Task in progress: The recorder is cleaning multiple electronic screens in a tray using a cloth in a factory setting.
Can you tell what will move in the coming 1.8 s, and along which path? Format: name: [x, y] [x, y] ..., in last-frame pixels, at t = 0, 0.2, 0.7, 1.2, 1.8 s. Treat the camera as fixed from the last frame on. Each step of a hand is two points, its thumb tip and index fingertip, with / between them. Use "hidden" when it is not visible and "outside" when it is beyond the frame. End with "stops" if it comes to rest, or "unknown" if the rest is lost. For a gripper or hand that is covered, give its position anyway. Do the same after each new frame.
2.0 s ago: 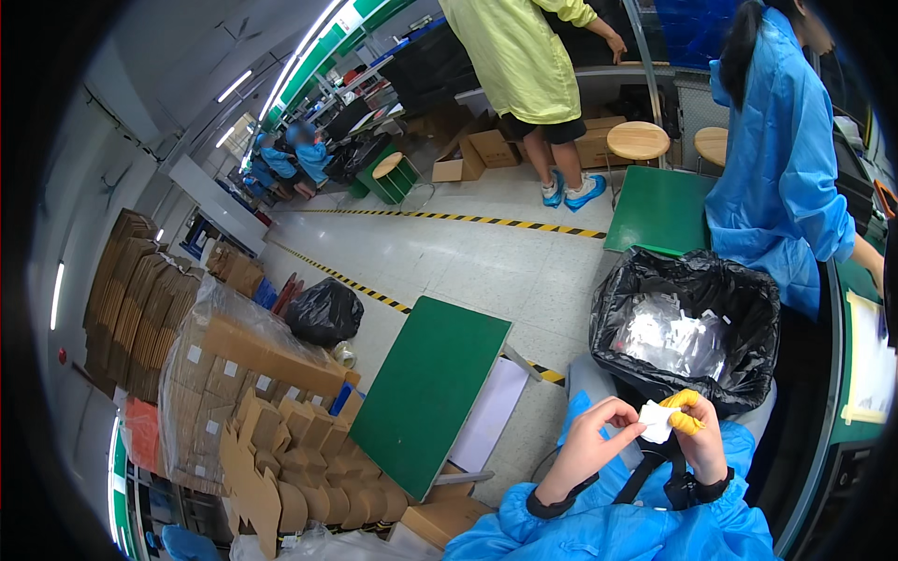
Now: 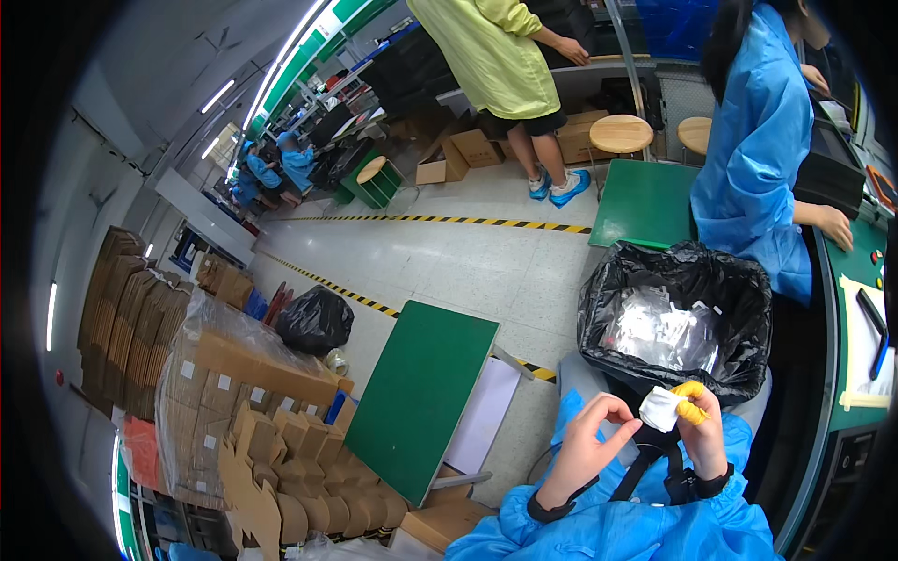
right hand: [678, 408]/[673, 402] [677, 410]/[672, 404] [664, 420]/[661, 411] [675, 417]/[669, 408] [682, 412]/[671, 405]

